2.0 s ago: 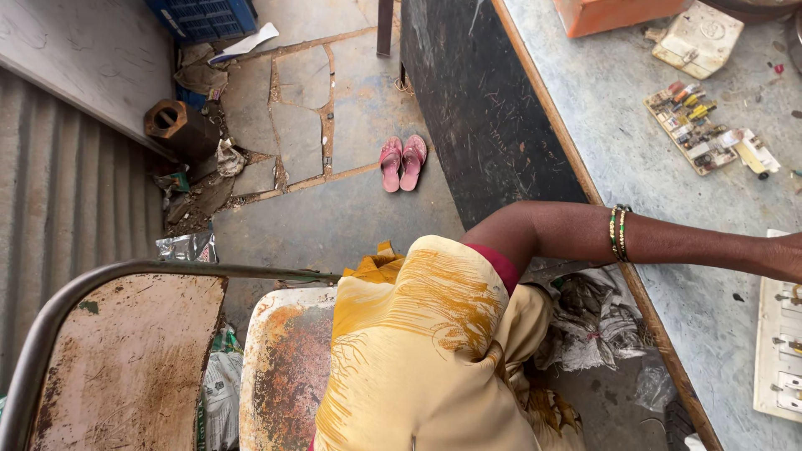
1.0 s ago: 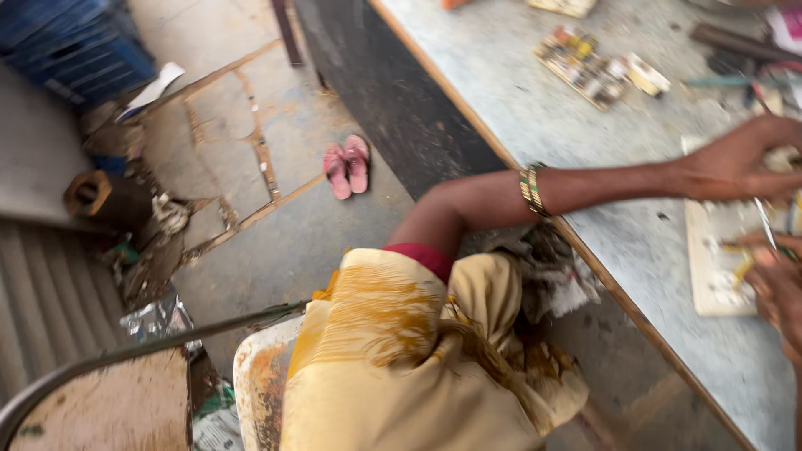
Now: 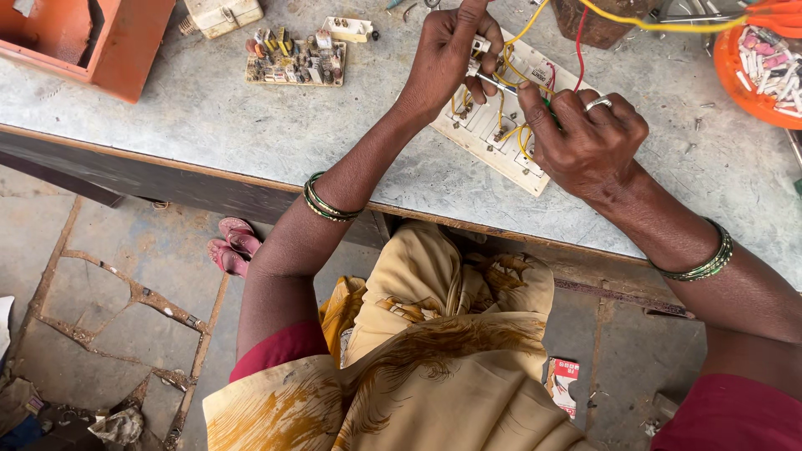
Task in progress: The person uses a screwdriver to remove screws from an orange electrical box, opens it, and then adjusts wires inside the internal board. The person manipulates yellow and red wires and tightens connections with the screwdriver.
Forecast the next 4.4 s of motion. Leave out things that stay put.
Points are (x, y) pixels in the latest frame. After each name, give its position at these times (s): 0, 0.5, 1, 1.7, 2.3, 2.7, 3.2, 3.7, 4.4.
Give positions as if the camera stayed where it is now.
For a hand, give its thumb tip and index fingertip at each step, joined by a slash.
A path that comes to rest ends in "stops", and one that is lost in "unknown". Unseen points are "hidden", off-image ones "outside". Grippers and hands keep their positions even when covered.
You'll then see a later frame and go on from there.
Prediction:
green-handled screwdriver: (526, 95) (517, 96) (520, 100) (524, 100) (524, 98) (521, 105) (527, 101) (533, 97) (552, 92)
small white socket with yellow wire: (477, 55) (468, 55) (475, 51) (472, 51) (469, 55) (470, 49) (471, 47) (468, 44) (458, 37)
left hand: (478, 1)/(496, 55) (472, 4)/(488, 51) (477, 14)/(498, 44) (474, 16)/(495, 39) (478, 9)/(490, 47) (480, 24)/(492, 36) (480, 27)/(490, 41) (470, 14)/(491, 35) (448, 4)/(476, 14)
right hand: (545, 100)/(530, 87) (511, 116)/(516, 92) (534, 103)/(532, 93) (551, 91)/(547, 88) (527, 96)/(532, 87) (516, 107)/(532, 99) (510, 112)/(535, 99) (518, 103)/(548, 99) (549, 90)/(563, 92)

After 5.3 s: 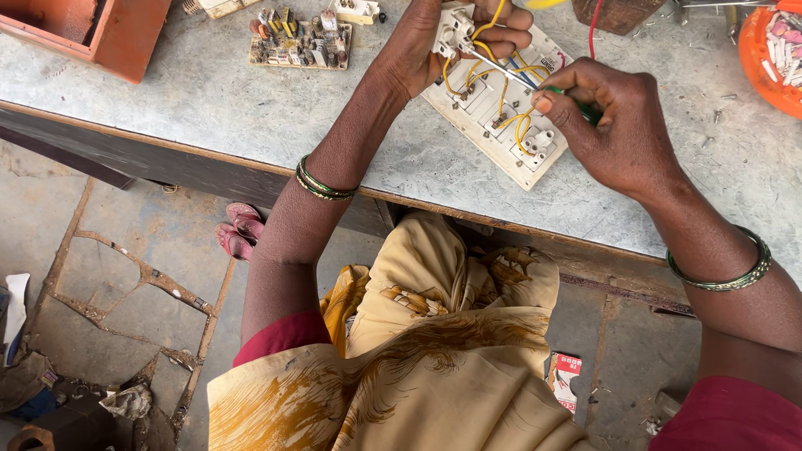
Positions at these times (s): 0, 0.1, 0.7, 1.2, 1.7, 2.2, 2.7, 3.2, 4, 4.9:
green-handled screwdriver: (544, 90) (545, 88) (535, 84) (537, 92) (542, 87) (516, 96) (539, 108) (539, 95) (542, 90) (537, 100)
small white socket with yellow wire: (455, 34) (455, 35) (464, 37) (473, 42) (481, 51) (478, 49) (478, 47) (480, 50) (470, 51) (477, 47)
left hand: outside/(505, 8) outside/(506, 8) outside/(510, 17) outside/(516, 33) outside/(517, 48) outside/(513, 52) outside/(519, 44) (461, 1)/(504, 23) outside/(523, 14) (458, 1)/(515, 11)
right hand: (540, 101)/(543, 92) (541, 99)/(547, 90) (532, 94)/(536, 93) (525, 100)/(542, 96) (538, 95)/(544, 95) (521, 118)/(525, 90) (548, 94)/(527, 118) (525, 105)/(542, 87) (534, 107)/(534, 74) (521, 116)/(534, 115)

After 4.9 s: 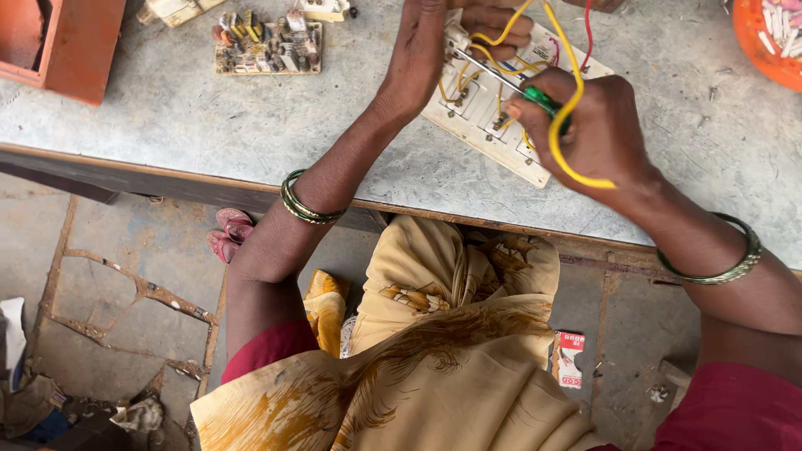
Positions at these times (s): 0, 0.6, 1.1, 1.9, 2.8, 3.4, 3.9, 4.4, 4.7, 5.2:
green-handled screwdriver: (524, 91) (522, 105) (508, 92) (517, 97) (520, 92) (525, 100) (521, 109) (504, 101) (520, 65) (614, 10)
white switchboard with wires: (508, 103) (508, 103) (508, 103) (508, 103) (508, 103) (508, 103) (508, 103) (508, 103) (520, 97) (548, 45)
small white socket with yellow wire: (456, 39) (459, 46) (466, 52) hidden (455, 38) (459, 43) (462, 56) (465, 62) (485, 41) outside
left hand: outside (443, 4)/(500, 4) outside/(499, 27) (447, 10)/(504, 16) outside/(500, 0) (432, 8)/(507, 8) outside/(497, 42) (454, 4)/(492, 54) outside/(452, 18) (211, 12)/(264, 12)
right hand: (508, 110)/(522, 107) (525, 102)/(497, 118) (513, 109)/(513, 79) (518, 101)/(507, 121) (523, 92)/(513, 79) (530, 101)/(506, 94) (514, 121)/(504, 95) (520, 125)/(507, 88) (536, 88)/(525, 67) (607, 24)/(611, 0)

